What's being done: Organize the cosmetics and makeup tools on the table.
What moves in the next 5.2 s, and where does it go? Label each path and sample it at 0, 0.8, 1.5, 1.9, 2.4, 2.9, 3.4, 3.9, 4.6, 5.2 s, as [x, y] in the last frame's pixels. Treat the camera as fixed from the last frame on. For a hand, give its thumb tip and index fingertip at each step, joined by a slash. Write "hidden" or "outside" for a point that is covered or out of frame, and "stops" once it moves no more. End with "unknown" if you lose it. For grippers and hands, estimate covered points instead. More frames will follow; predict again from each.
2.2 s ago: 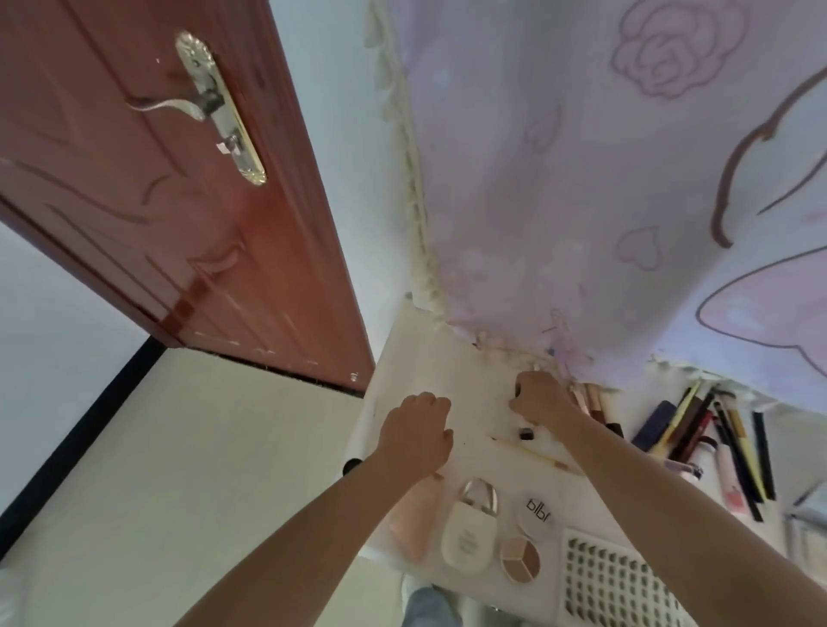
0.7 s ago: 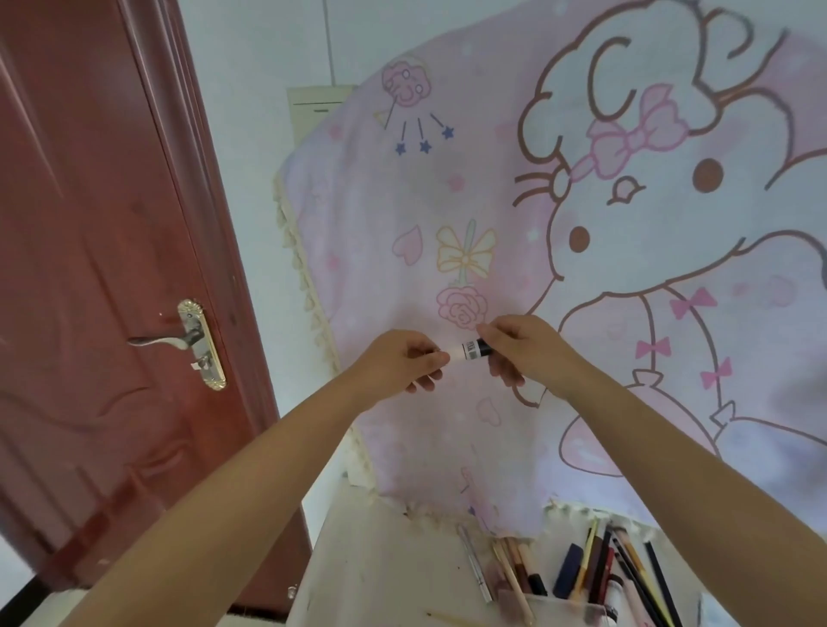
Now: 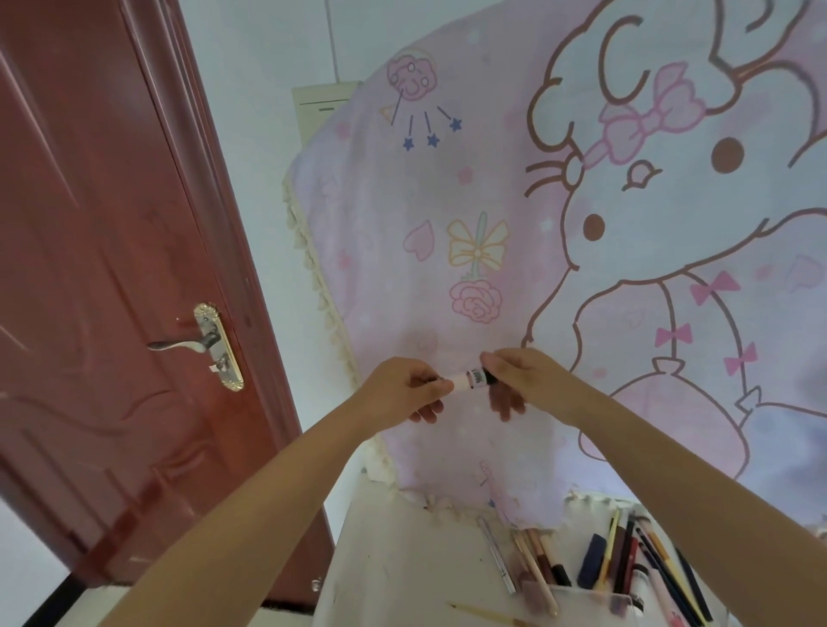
small pale bottle with black cap: [468, 379] [435, 434] [390, 517] [394, 521] stops
slim white cosmetic pen: [498, 556] [498, 556] [498, 556] [488, 542] [483, 538] [471, 468] [472, 454] [461, 456] [435, 461] [416, 471]
left hand: [450, 381]/[450, 391] [415, 452]/[417, 447] [386, 527]/[388, 521] [394, 533]/[389, 539] [358, 510]/[363, 497] [453, 473]/[447, 477] [444, 461]/[442, 489] [430, 459]/[439, 471] [402, 461]/[411, 477] [391, 474]/[397, 486]
right hand: [472, 362]/[476, 384] [439, 438]/[434, 434] [483, 540]/[488, 540] [483, 544]/[492, 536] [476, 525]/[479, 505] [494, 437]/[499, 468] [491, 429]/[505, 450] [482, 451]/[476, 433] [453, 472]/[436, 436] [438, 459]/[434, 464]

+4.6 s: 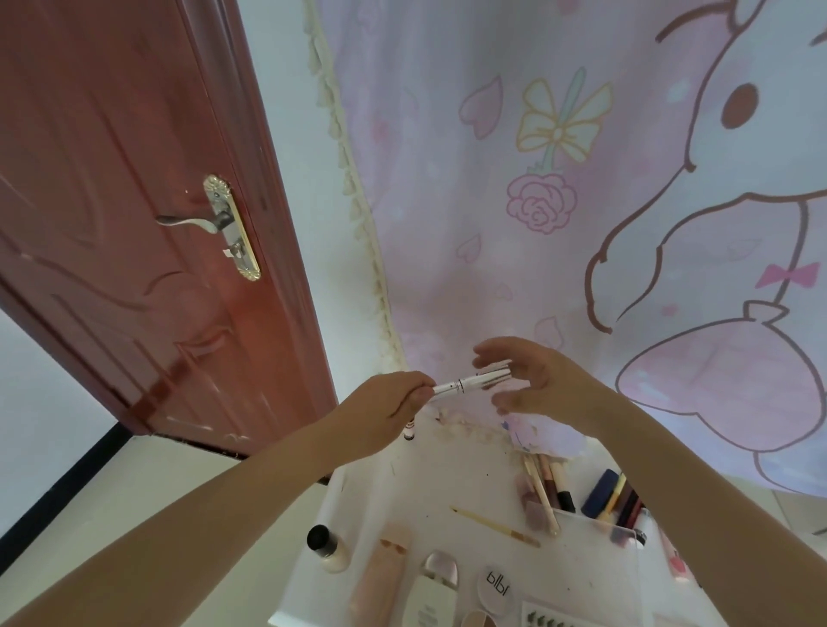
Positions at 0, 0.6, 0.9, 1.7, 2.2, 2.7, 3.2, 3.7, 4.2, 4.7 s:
slim white cosmetic pen: [465, 384] [442, 390] [428, 411] [422, 424] stops
pink lip gloss: [534, 509] [534, 509] [534, 509] hidden hidden hidden [505, 443] [532, 385] [519, 386] [508, 373]
left hand: [427, 378]/[434, 395] [412, 388]/[417, 400] [411, 418]/[415, 407] [374, 479]/[367, 442] [373, 479]/[368, 441] [386, 469]/[393, 437] [460, 457]/[461, 425] [505, 368]/[513, 385] [501, 366]/[509, 391] [472, 346]/[481, 379]
right hand: [483, 398]/[471, 358] [466, 380]/[462, 385] [455, 400]/[448, 401] [422, 403]/[428, 406] [429, 420]/[430, 395] [520, 475]/[517, 466] [513, 425]/[507, 425] [553, 357]/[553, 381] [526, 357]/[526, 394] [517, 383]/[512, 373]

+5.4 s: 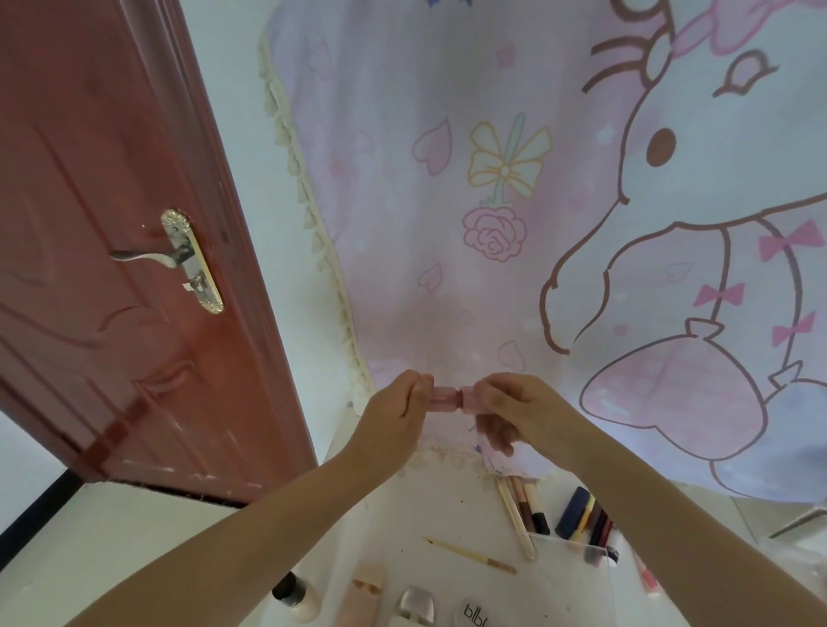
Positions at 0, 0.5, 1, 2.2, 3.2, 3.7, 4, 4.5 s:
pink lip gloss: [456, 399] [444, 393] [440, 405] [363, 489] [370, 487] stops
gold mascara tube: [516, 518] [516, 518] [516, 518] hidden hidden [475, 484] [451, 454] [499, 425]
left hand: [421, 372]/[428, 404] [406, 367]/[415, 398] [403, 383]/[409, 411] [316, 535]/[319, 498] [315, 537]/[333, 501] [385, 503]/[399, 479] [414, 451]/[418, 444] [450, 411]/[462, 426]
right hand: [463, 392]/[460, 403] [458, 400]/[451, 381] [441, 406]/[440, 405] [360, 470]/[369, 471] [419, 487]/[425, 476] [487, 489]/[486, 488] [452, 465]/[449, 447] [517, 428]/[520, 444]

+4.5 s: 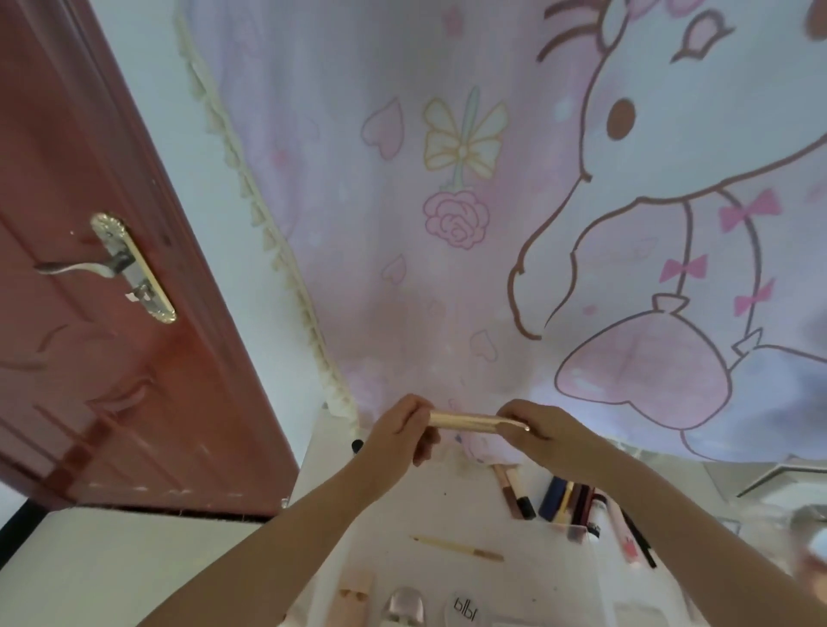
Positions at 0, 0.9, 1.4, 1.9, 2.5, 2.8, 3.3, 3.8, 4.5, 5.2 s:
gold mascara tube: [473, 421] [488, 409] [448, 383] [453, 378] [433, 375] [429, 375] [423, 430] [413, 482] [411, 482] [400, 482]
slim peach tube with brown cap: [507, 491] [507, 491] [507, 491] [507, 491] [507, 491] [507, 491] [507, 491] [507, 491] [502, 473] [518, 467]
left hand: [424, 407]/[436, 423] [474, 428]/[462, 430] [440, 393]/[429, 413] [434, 385]/[423, 392] [415, 379]/[405, 387] [409, 382]/[398, 383] [407, 436]/[395, 450] [403, 496]/[388, 507] [410, 505]/[391, 506] [498, 472]/[493, 446]
right hand: [493, 419]/[497, 435] [509, 392]/[507, 395] [468, 382]/[460, 359] [459, 356]/[472, 382] [451, 366]/[443, 349] [443, 375]/[434, 352] [433, 404]/[435, 418] [487, 459]/[487, 468] [514, 491]/[515, 492] [541, 467]/[544, 485]

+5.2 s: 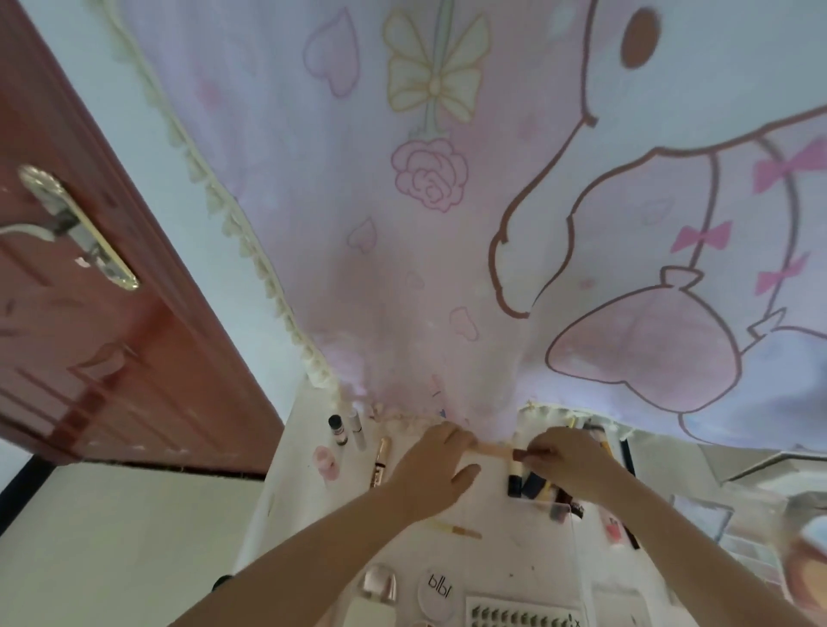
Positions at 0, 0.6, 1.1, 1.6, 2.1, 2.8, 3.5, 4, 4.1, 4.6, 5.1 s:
slim peach tube with brown cap: [499, 451] [512, 281] [532, 211] [526, 144] [523, 129] [488, 225] [387, 467] [368, 461] [370, 460] [389, 462] [385, 500]
beige concealer with black cap: [516, 478] [516, 478] [516, 478] [516, 478] [516, 478] [516, 478] [516, 478] [516, 478] [516, 478] [516, 478] [506, 452]
left hand: [476, 456]/[474, 428] [492, 288]/[473, 297] [495, 231]/[478, 265] [488, 166]/[469, 184] [474, 143]/[467, 165] [450, 219]/[442, 234] [381, 480]/[371, 493] [369, 486]/[359, 490] [370, 491]/[360, 492] [398, 499]/[395, 486] [438, 526]/[431, 486]
right hand: [523, 452]/[525, 470] [547, 241]/[548, 257] [559, 189]/[559, 184] [560, 175]/[551, 160] [567, 164]/[564, 114] [539, 217]/[534, 207] [410, 435]/[407, 426] [435, 461]/[426, 457] [435, 465]/[426, 456] [497, 457]/[509, 453] [507, 468]/[521, 453]

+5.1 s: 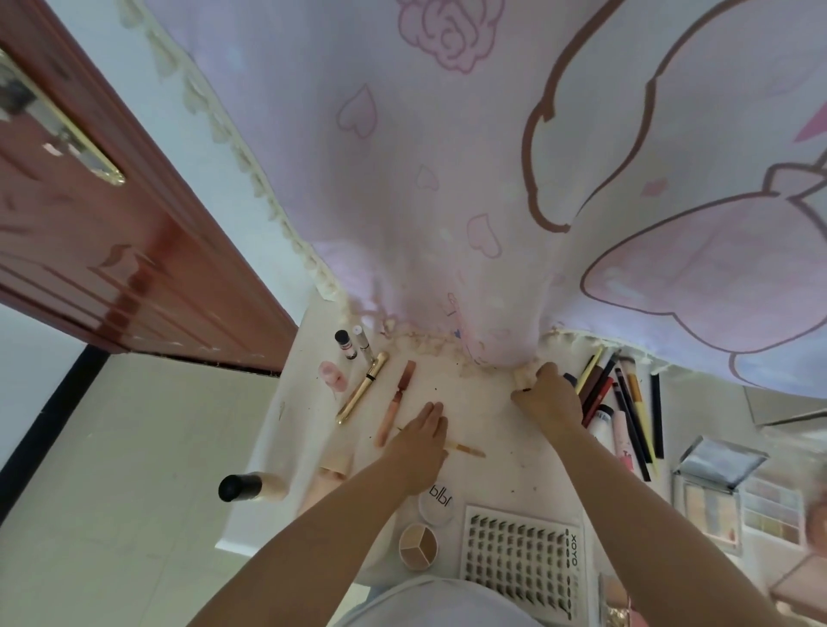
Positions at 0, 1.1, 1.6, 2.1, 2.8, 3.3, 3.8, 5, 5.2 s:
beige concealer with black cap: [522, 380] [485, 316] [504, 310] [496, 312] [495, 254] [475, 255] [451, 268] [381, 381] [383, 389]
left hand: [444, 444]/[440, 406] [447, 257]/[454, 301] [471, 262]/[473, 306] [469, 269]/[477, 323] [482, 245]/[476, 250] [454, 226]/[448, 254] [435, 242]/[431, 268] [375, 393]/[370, 394] [376, 397]/[368, 408]
right hand: [521, 395]/[539, 380] [538, 276]/[527, 284] [541, 284]/[536, 294] [534, 242]/[518, 251] [525, 193]/[533, 262] [498, 228]/[499, 257] [479, 278]/[477, 231] [398, 370]/[386, 364] [401, 374]/[385, 373]

